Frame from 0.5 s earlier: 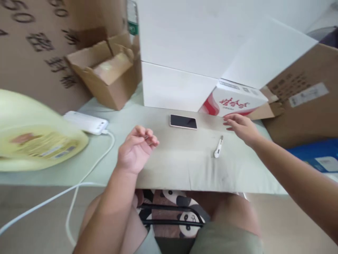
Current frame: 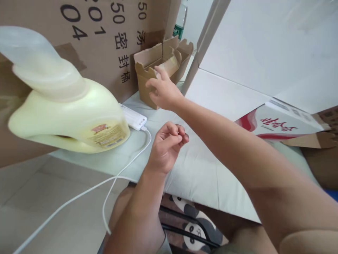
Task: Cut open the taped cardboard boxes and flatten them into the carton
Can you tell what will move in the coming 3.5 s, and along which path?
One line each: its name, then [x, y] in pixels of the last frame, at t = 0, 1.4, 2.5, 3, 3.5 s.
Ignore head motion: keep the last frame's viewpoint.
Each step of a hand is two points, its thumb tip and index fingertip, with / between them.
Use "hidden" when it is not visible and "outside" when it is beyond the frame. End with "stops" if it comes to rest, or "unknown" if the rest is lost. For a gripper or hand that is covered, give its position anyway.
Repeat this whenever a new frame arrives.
small taped cardboard box: [168, 68] outside outside [323, 172] outside
left hand: [184, 139]/[173, 139] [217, 143]/[218, 133] [219, 149]/[211, 154] [242, 163]/[240, 155] [242, 176]/[242, 168]
right hand: [154, 95]/[148, 90] [273, 187]/[251, 174] [274, 175]/[256, 157] [264, 166]/[251, 162] [259, 167]/[252, 164]

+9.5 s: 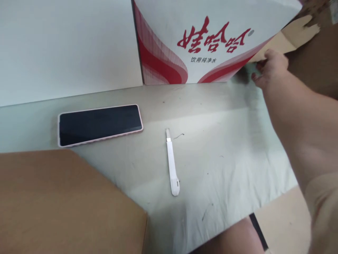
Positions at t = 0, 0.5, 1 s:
flattened brown cardboard: [288, 39] [254, 69] hidden
right hand: [265, 54]/[261, 57] [238, 65]/[238, 66] [193, 213]/[182, 185]

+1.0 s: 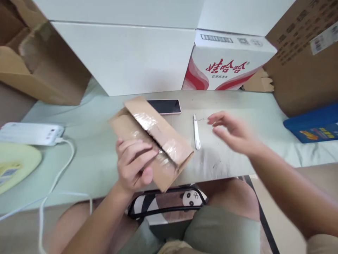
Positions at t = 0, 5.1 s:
right hand: [209, 127]/[205, 120] [203, 140]/[191, 135]

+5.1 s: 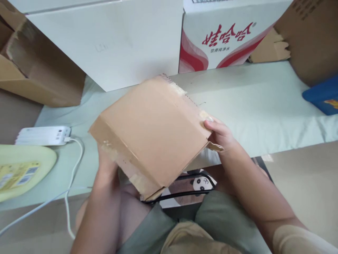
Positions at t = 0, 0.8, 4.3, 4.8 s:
small taped cardboard box: [153, 134] [134, 114] hidden hidden

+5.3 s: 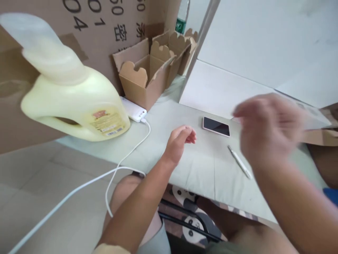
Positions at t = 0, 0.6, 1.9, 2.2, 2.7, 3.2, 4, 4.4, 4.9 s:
left hand: [191, 129]/[193, 137] [162, 121]/[167, 131] [206, 138]/[205, 143] [213, 143]/[206, 148] [222, 145]/[207, 150] [220, 145]/[205, 147] [225, 152]/[208, 149] [227, 154]/[210, 149] [223, 143]/[206, 146]

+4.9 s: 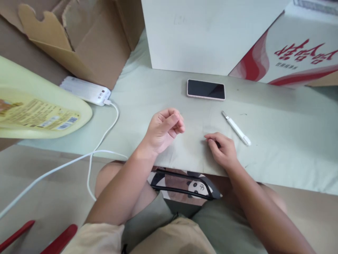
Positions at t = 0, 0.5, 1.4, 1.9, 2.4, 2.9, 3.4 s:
small taped cardboard box: [82, 42] [82, 42] [82, 42] [82, 42] [82, 42] [82, 42] [96, 31]
left hand: [185, 115]/[174, 122] [156, 110]/[161, 126] [206, 200]/[214, 191] [208, 177]/[209, 181] [190, 133]/[172, 137] [67, 100]/[92, 130] [68, 108]/[89, 134]
right hand: [210, 139]/[204, 140] [207, 141]/[202, 142] [206, 139]/[201, 139] [206, 139]/[202, 140] [203, 140]/[199, 141] [75, 71]/[61, 70] [77, 46]/[71, 41]

